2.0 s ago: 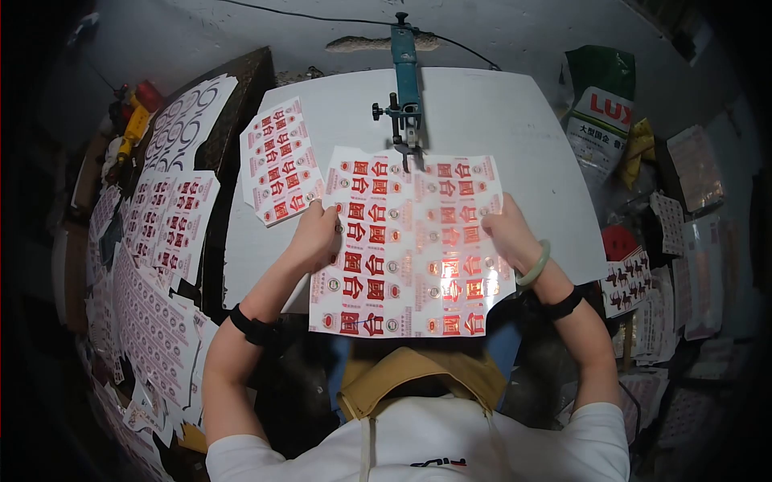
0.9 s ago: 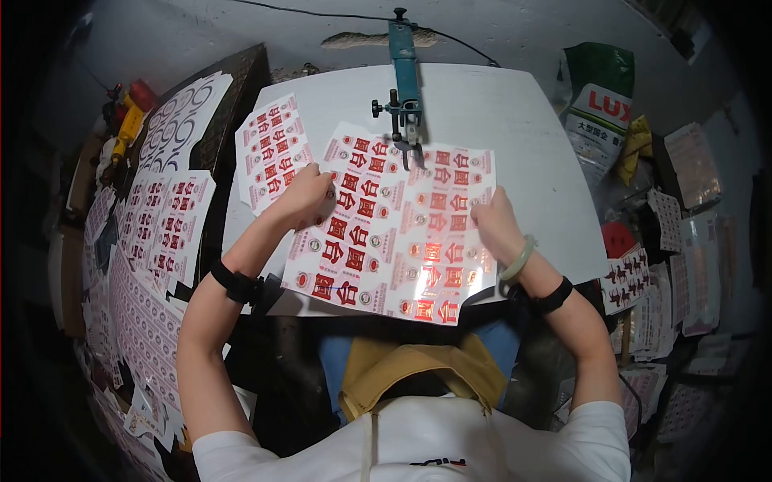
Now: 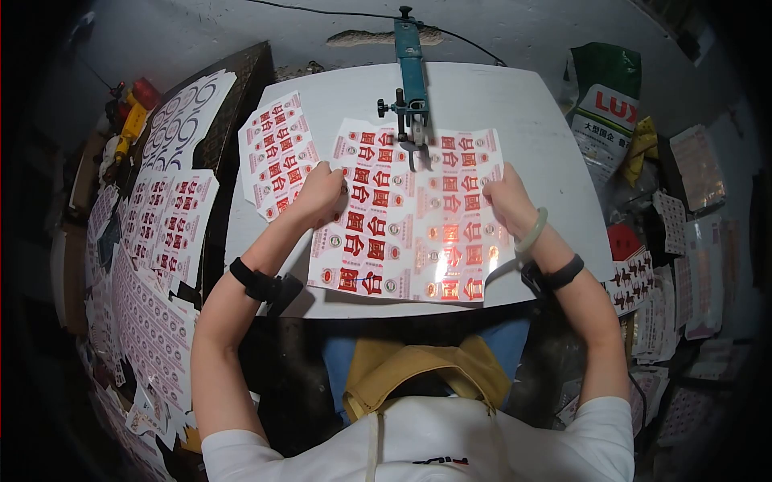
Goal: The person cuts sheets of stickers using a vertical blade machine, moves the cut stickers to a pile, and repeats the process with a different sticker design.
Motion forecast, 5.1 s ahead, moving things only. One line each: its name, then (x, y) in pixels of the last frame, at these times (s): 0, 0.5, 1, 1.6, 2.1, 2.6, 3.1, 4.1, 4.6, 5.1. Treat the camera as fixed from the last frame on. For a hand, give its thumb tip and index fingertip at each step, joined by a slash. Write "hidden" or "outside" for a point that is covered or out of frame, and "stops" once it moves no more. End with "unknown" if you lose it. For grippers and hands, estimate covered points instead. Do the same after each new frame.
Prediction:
two-column stack of red sticker sheets: (413, 212) (410, 204) (408, 195) (412, 186) (410, 178) (412, 169) (412, 161) (415, 148) (416, 141) (419, 137)
left hand: (338, 183)/(337, 186) (340, 172)/(338, 174) (343, 155)/(341, 158) (346, 140)/(342, 145) (348, 132)/(344, 140) (350, 130)/(351, 136) (354, 123)/(355, 130) (352, 112)/(351, 118) (356, 108)/(353, 115) (361, 107)/(355, 109)
right hand: (487, 188)/(486, 170) (485, 175)/(485, 165) (484, 168)/(488, 160) (485, 156)/(486, 149) (484, 148)/(483, 142) (485, 140)/(480, 133) (484, 133)/(481, 127) (479, 117)/(477, 113) (479, 111)/(475, 107) (482, 109)/(477, 103)

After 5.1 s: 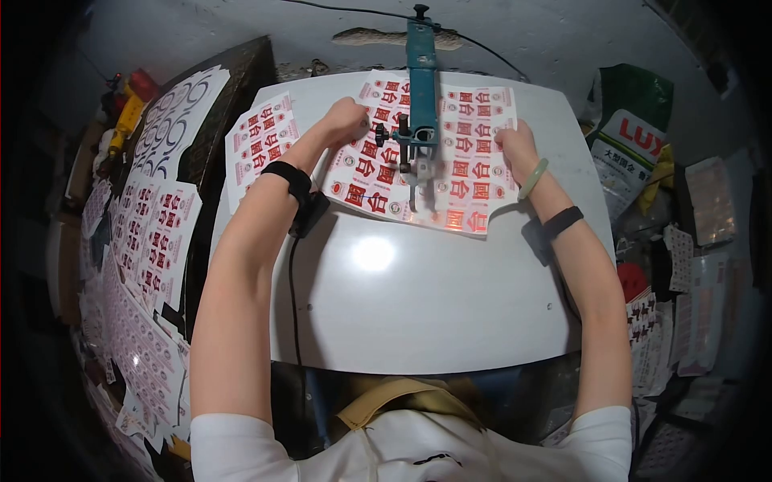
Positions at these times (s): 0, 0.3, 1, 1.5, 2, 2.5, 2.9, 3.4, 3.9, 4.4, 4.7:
two-column stack of red sticker sheets: (425, 154) (427, 150) (475, 142) (469, 116) (592, 144) (176, 310) (189, 220) (190, 226) (217, 180) stops
narrow strip of red sticker sheets: hidden hidden (376, 130) (377, 113) (232, 141) (219, 254) (228, 197) hidden hidden hidden hidden
wide stack of red sticker sheets: (152, 234) (152, 234) (152, 234) (152, 234) (152, 234) (152, 234) (152, 234) (150, 233) (166, 213) (157, 207) (130, 138)
left hand: (360, 120)/(354, 122) (365, 106)/(362, 112) (369, 95)/(368, 100) (362, 78)/(357, 83) (187, 119)/(200, 107) (187, 222)/(205, 205) (206, 228)/(188, 205) (178, 303)/(150, 290) (157, 260)/(162, 265) (147, 243)/(161, 234) (129, 298)/(155, 301)
right hand: (499, 135)/(494, 126) (500, 132)/(495, 124) (500, 121)/(497, 117) (490, 98)/(483, 87) (619, 129)/(608, 90) (280, 188)/(281, 145) (280, 125)/(277, 101) (216, 169)/(222, 139) (210, 216)/(215, 199) (136, 178)/(147, 179) (48, 199)/(58, 164)

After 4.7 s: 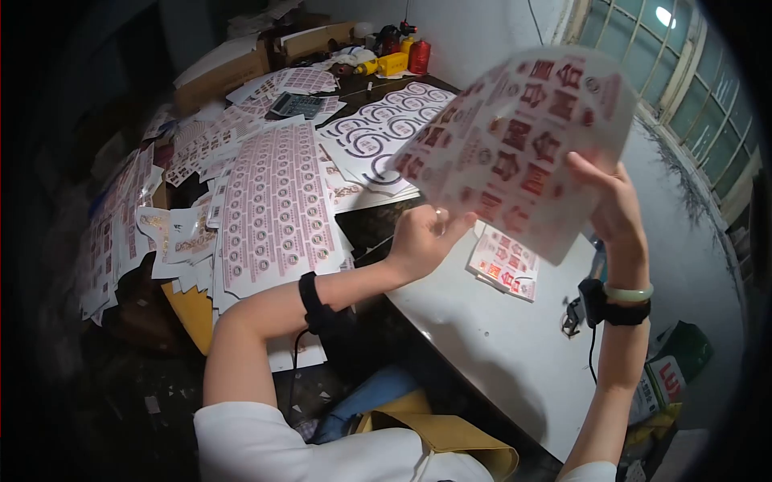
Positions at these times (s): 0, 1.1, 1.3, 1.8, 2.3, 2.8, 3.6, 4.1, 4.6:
wide stack of red sticker sheets: (519, 145) (588, 352) (588, 350) (591, 361) (593, 355) (592, 357) (600, 351) (602, 347) (568, 391)
left hand: (471, 226)/(456, 242) (541, 309)/(543, 269) (534, 311)/(542, 280) (534, 322)/(548, 305) (547, 319)/(558, 299) (553, 316)/(565, 301) (556, 311)/(562, 296) (556, 313)/(563, 300) (537, 337)/(539, 331)
right hand: (576, 157)/(570, 140) (632, 419)/(641, 402) (632, 417)/(639, 402) (630, 421)/(639, 409) (627, 417)/(636, 403) (627, 419)/(634, 406) (633, 414)/(639, 403) (631, 415)/(641, 400) (614, 443)/(615, 437)

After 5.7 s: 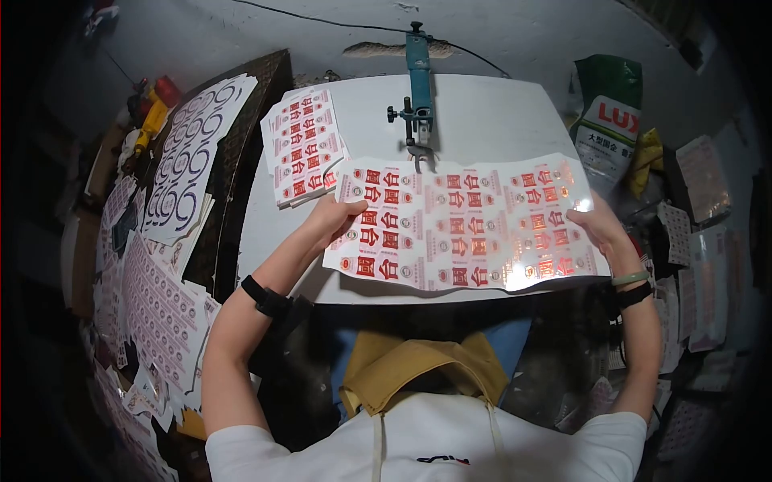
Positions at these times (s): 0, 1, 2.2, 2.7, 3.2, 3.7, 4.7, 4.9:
wide stack of red sticker sheets: (466, 227) (462, 218) (461, 199) (462, 190) (460, 181) (460, 174) (460, 156) (460, 154)
left hand: (365, 204)/(369, 201) (365, 189)/(364, 191) (367, 164)/(365, 168) (368, 155)/(365, 161) (369, 152)/(365, 154) (370, 145)/(371, 150) (378, 128)/(373, 133) (378, 127)/(373, 132)
right hand: (570, 213)/(568, 191) (565, 209)/(562, 189) (560, 197)/(558, 180) (557, 191)/(555, 174) (555, 182)/(553, 165) (553, 175)/(552, 158) (548, 154)/(548, 137) (548, 154)/(548, 137)

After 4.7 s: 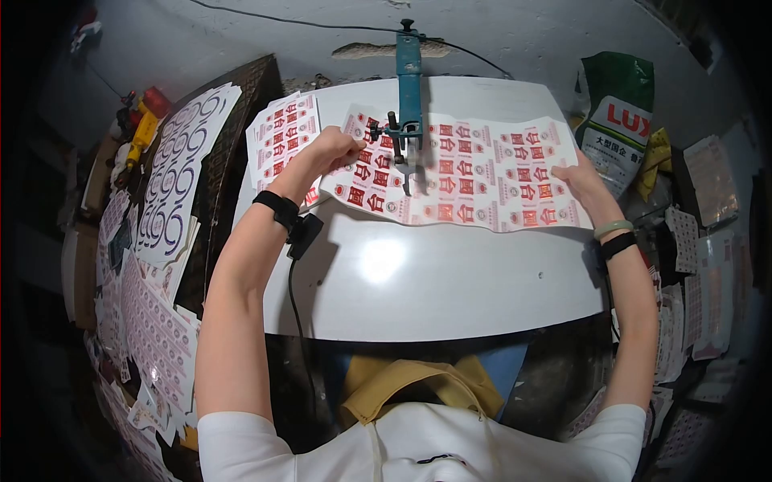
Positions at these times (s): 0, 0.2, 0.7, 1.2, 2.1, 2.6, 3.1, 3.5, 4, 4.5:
wide stack of red sticker sheets: (455, 172) (456, 170) (457, 162) (455, 153) (494, 127) (570, 142) (458, 161) (429, 175) (453, 279) (436, 213)
narrow strip of red sticker sheets: hidden hidden hidden hidden (369, 115) (290, 144) (275, 146) stops
left hand: (364, 143)/(359, 149) (364, 141)/(359, 147) (365, 133)/(359, 139) (365, 126)/(359, 134) (363, 101)/(359, 107) (275, 143)/(261, 132) (372, 215)/(364, 166) (358, 219)/(348, 191) (353, 247)/(295, 167) (352, 258)/(351, 236)
right hand: (553, 168)/(553, 148) (553, 168)/(554, 147) (553, 166)/(555, 145) (547, 152)/(550, 132) (545, 125)/(546, 106) (626, 163)/(630, 148) (572, 187)/(581, 161) (526, 195)/(524, 171) (609, 313)/(599, 295) (539, 245)/(536, 218)

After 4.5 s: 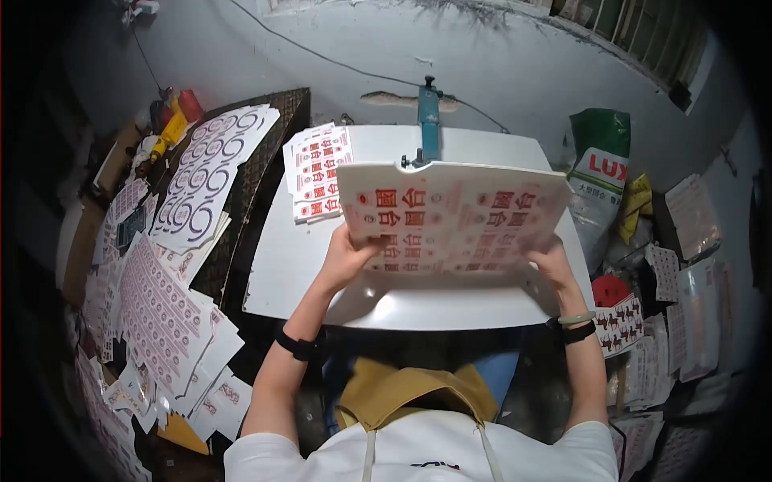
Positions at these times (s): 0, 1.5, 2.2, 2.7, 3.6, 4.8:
wide stack of red sticker sheets: (452, 219) (452, 213) (431, 286) (429, 261) (428, 252) (425, 234)
left hand: (389, 246)/(390, 229) (377, 234)/(376, 221) (364, 283)/(362, 268) (367, 254)/(367, 242) (367, 241)/(369, 230) (370, 217)/(366, 207)
right hand: (526, 250)/(524, 231) (522, 240)/(517, 226) (506, 292)/(506, 273) (499, 270)/(499, 254) (495, 262)/(494, 245) (491, 246)/(492, 231)

